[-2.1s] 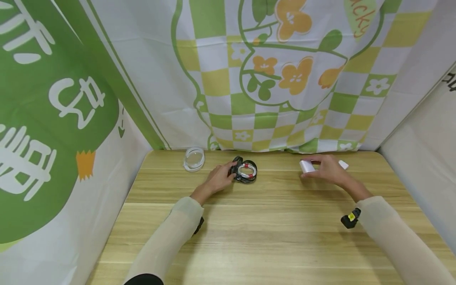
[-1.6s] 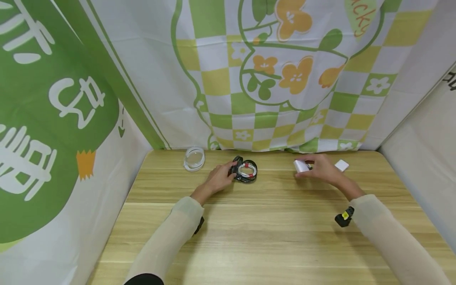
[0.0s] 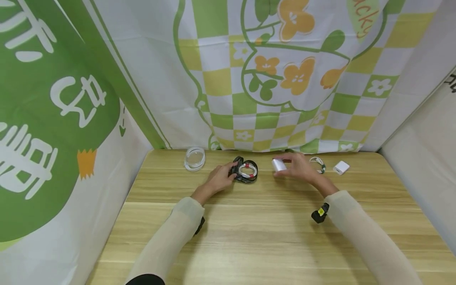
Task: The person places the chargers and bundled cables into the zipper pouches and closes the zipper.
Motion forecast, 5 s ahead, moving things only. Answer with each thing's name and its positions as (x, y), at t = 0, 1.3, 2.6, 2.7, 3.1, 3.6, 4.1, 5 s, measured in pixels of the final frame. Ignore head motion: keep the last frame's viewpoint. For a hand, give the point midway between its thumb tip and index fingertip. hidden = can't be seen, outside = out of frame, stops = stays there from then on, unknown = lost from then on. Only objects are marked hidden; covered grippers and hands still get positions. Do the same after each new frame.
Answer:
white charger block: (279, 165) (260, 166) (251, 166) stops
right hand: (267, 166) (249, 167) (239, 168) (239, 168) (239, 167) (242, 167) (241, 167) (246, 162)

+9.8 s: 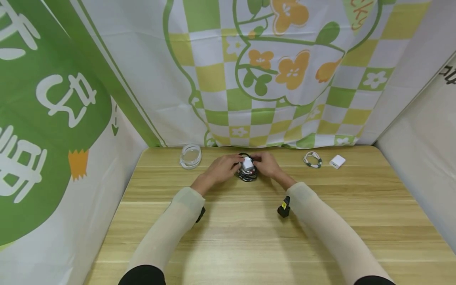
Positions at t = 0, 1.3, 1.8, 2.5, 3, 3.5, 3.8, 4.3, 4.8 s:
left hand: (236, 162) (240, 159) (240, 160) (235, 165) (236, 165) (243, 169) stops
right hand: (246, 159) (248, 164) (248, 164) (245, 160) (248, 159) (255, 163) (255, 166) (254, 173) (252, 176)

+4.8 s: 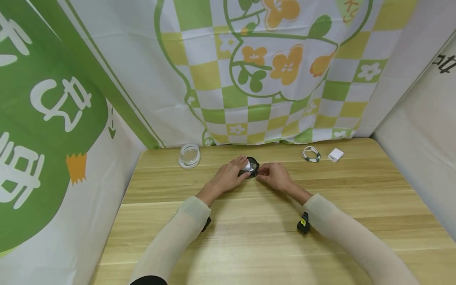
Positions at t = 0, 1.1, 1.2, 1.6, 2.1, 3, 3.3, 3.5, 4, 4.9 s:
right hand: (251, 174) (249, 175) (249, 174) (252, 173) (255, 167) (253, 163) (254, 165) (254, 167) (250, 174) (249, 172)

